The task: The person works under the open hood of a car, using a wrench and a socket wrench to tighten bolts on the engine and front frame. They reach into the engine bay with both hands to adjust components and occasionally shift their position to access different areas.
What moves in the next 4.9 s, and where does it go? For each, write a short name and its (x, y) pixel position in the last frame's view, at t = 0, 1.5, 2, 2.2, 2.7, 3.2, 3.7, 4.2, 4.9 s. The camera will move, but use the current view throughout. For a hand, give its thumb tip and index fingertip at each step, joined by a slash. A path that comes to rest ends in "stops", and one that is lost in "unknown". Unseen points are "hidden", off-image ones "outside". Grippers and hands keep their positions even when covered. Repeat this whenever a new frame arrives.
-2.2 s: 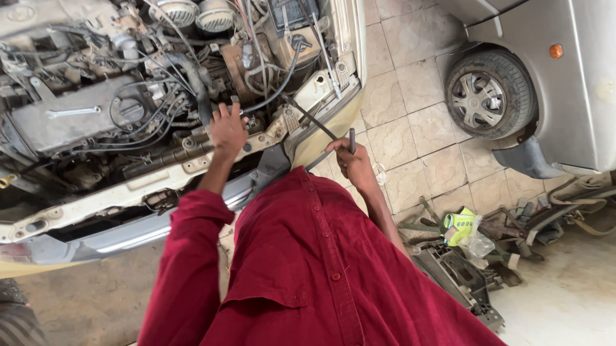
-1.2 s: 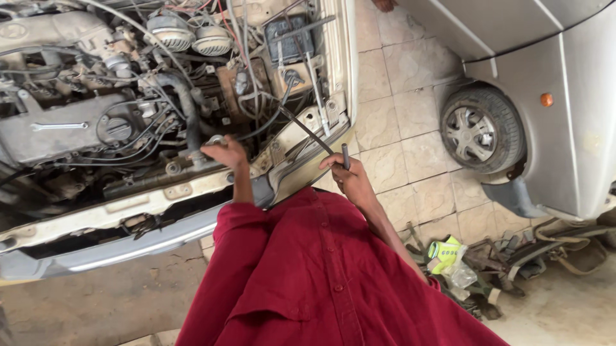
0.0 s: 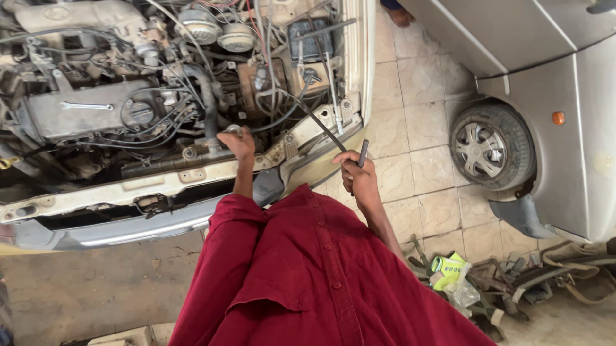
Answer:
dark T-handle socket wrench: (328, 133) (178, 210) (170, 249) (172, 234) (151, 191) (158, 205) (157, 211) (148, 200) (148, 197)
left hand: (242, 117)/(227, 121) (113, 193)/(146, 177) (91, 261)/(124, 247) (102, 235)/(125, 228) (65, 172)/(40, 154) (62, 160)/(54, 145) (65, 153)/(70, 155) (44, 148)/(58, 159) (44, 147)/(43, 157)
right hand: (345, 162)/(336, 163) (212, 244)/(198, 246) (213, 242)/(205, 229) (208, 235)/(199, 232) (181, 214)/(179, 204) (180, 232)/(181, 221) (175, 236)/(177, 224) (165, 220)/(170, 208) (167, 216)/(170, 206)

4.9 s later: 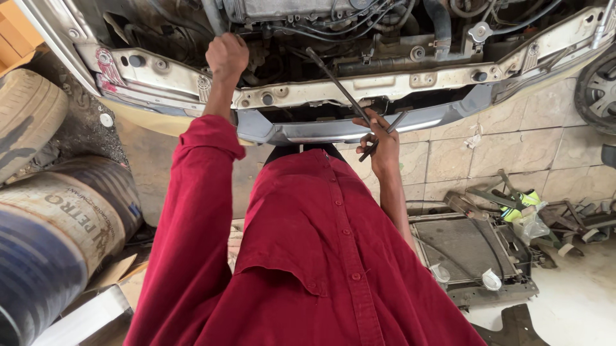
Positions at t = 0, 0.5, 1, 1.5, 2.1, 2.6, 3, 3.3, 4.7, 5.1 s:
dark T-handle socket wrench: (348, 97) (350, 93) (372, 98) (354, 64) (358, 61) (341, 73) (357, 73) (359, 76) (349, 65) (365, 67)
left hand: (241, 25)/(234, 38) (243, 22)/(238, 38) (279, 64)/(270, 61) (268, 79)/(266, 70) (274, 85)/(270, 71) (336, 90)/(326, 71) (353, 89)/(339, 79) (350, 87)/(338, 80) (340, 93)/(338, 91) (367, 86)/(364, 86)
right hand: (374, 120)/(367, 110) (371, 112)/(367, 102) (395, 121)/(389, 111) (356, 66)/(353, 56) (364, 59)/(350, 51) (351, 73)/(352, 70) (368, 69)/(348, 54) (368, 72)/(353, 57) (358, 77)/(363, 69) (380, 80)/(375, 74)

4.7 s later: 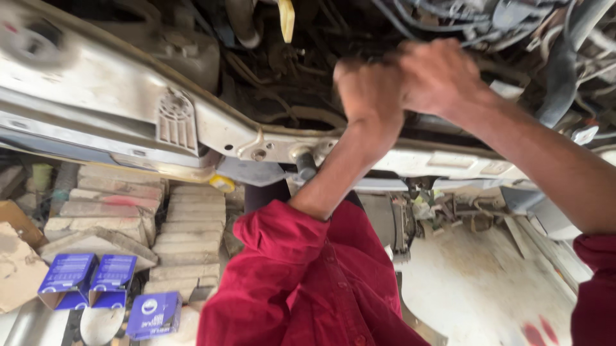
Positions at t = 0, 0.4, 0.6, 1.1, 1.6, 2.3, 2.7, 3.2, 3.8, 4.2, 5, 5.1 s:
dark T-handle socket wrench: (399, 65) (413, 71) (418, 66) (430, 53) (441, 57) (431, 59) (425, 61) (412, 79) (412, 82) (432, 89) (391, 112) (398, 109)
left hand: (372, 107)/(371, 102) (406, 107)/(402, 105) (414, 81)/(421, 84) (431, 84)/(429, 84) (445, 88)/(444, 87) (426, 83)/(417, 70) (414, 92)/(410, 52) (411, 117)/(403, 107) (400, 114)/(401, 94) (408, 96)/(414, 68) (352, 185)/(349, 161) (291, 173)/(279, 152)
right hand: (400, 86)/(410, 75) (421, 98)/(417, 84) (418, 81)/(429, 73) (438, 89)/(451, 77) (453, 81)/(459, 63) (423, 88)/(431, 67) (423, 61)/(436, 54) (436, 80)/(437, 64) (425, 94)/(430, 74) (423, 82)/(428, 72) (409, 109)/(412, 89) (421, 102)/(431, 90)

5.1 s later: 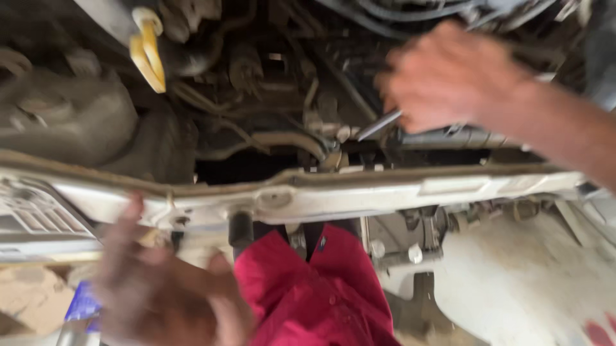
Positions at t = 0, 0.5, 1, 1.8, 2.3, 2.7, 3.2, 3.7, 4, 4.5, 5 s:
dark T-handle socket wrench: (387, 118) (434, 70) (445, 29) (490, 67) (496, 76) (483, 77) (483, 88) (479, 40) (466, 102) hidden hidden
left hand: (214, 245)/(166, 240) (187, 163)/(172, 144) (187, 166)/(167, 148) (187, 177)/(171, 155) (185, 182)/(142, 157) (188, 179)/(142, 158) (197, 185)/(182, 162) (201, 176)/(196, 165) (196, 165)/(186, 161) (188, 163)/(180, 158) (194, 171)/(172, 161)
right hand: (413, 107)/(426, 90) (439, 76)/(438, 72) (431, 39)/(432, 49) (473, 72)/(503, 87) (473, 79)/(491, 86) (464, 84)/(498, 99) (462, 88)/(495, 86) (467, 54)/(494, 56) (456, 108)/(492, 67) unknown

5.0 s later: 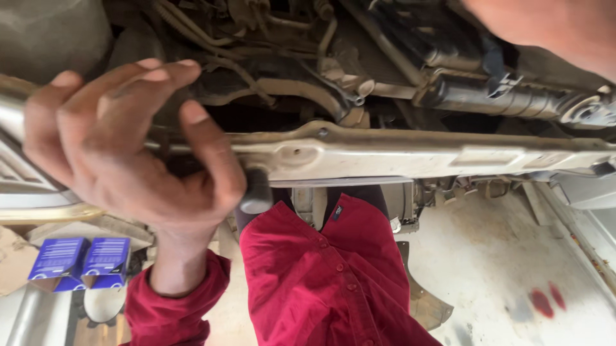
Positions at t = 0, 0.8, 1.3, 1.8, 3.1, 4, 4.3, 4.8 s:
dark T-handle socket wrench: hidden outside (427, 57) (409, 2) (432, 61) (431, 71) (435, 67) (448, 56)
left hand: (191, 109)/(163, 92) (180, 123)/(154, 106) (185, 74)/(169, 60) outside (235, 17)/outside (313, 39)/(301, 21) (323, 47)/(306, 21) (321, 105)/(331, 104)
right hand: (456, 15)/(458, 16) outside (443, 61)/(460, 42) outside (426, 38)/(452, 27) (431, 42)/(457, 35) (433, 35)/(457, 28) (442, 22)/(474, 18)

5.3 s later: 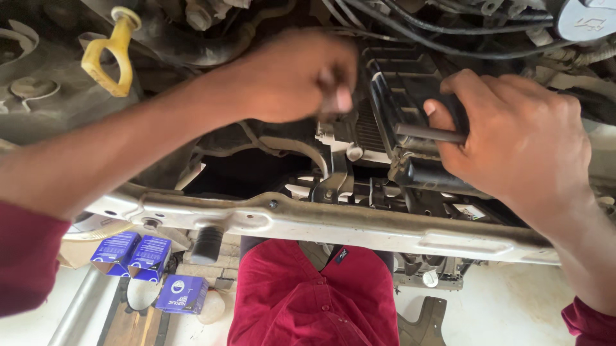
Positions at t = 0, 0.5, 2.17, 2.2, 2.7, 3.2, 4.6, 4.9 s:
dark T-handle socket wrench: (441, 135) (440, 131) (465, 108) (468, 106) (453, 114) (425, 115) (542, 224) outside
thin black wire with ring terminal: (325, 85) (314, 138) (314, 138) (314, 138) (314, 138) hidden hidden hidden
left hand: (349, 96)/(344, 92) (191, 92)/(201, 41) (323, 43)/(342, 23) (323, 43)/(342, 23) (361, 95)/(367, 61) (412, 129)/(409, 87) unknown
right hand: (434, 105)/(463, 100) (432, 103)/(462, 98) (442, 79)/(475, 70) (444, 74)/(479, 66) (448, 94)/(470, 79) (421, 115)/(441, 63) outside outside

